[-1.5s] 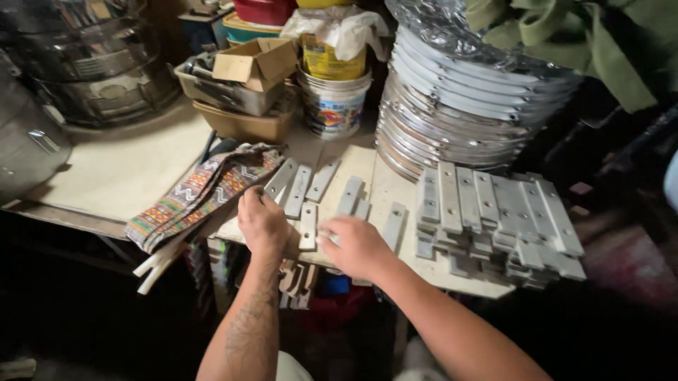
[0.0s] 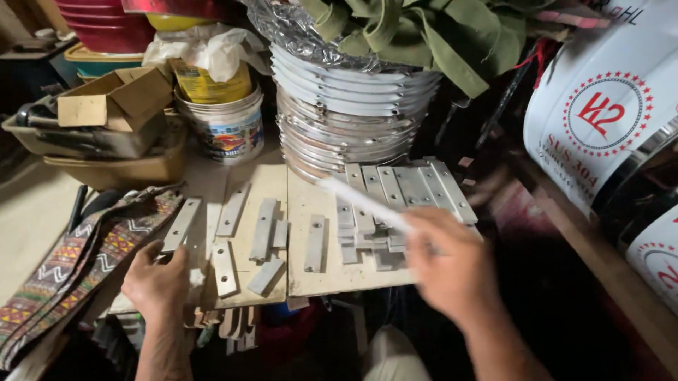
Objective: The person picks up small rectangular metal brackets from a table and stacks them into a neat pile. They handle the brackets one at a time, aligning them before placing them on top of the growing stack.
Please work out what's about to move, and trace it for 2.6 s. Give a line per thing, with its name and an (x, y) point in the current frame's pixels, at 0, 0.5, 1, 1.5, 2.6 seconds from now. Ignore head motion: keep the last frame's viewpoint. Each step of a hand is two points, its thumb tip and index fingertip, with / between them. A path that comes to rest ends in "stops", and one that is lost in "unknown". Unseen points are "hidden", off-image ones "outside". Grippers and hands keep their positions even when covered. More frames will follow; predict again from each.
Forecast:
long metal bracket: (182, 223) (279, 216) (345, 198) stops
long metal bracket: (369, 205) (448, 193) (463, 187) (441, 185) (452, 182)
left hand: (177, 248)/(160, 244) (284, 239)/(262, 228) (357, 231)/(341, 219) (323, 241)/(313, 233) (297, 266)/(290, 259)
right hand: (415, 232)/(404, 217) (481, 214)/(474, 202) (485, 207)/(484, 196) (462, 203)/(460, 194) (461, 203)/(462, 195)

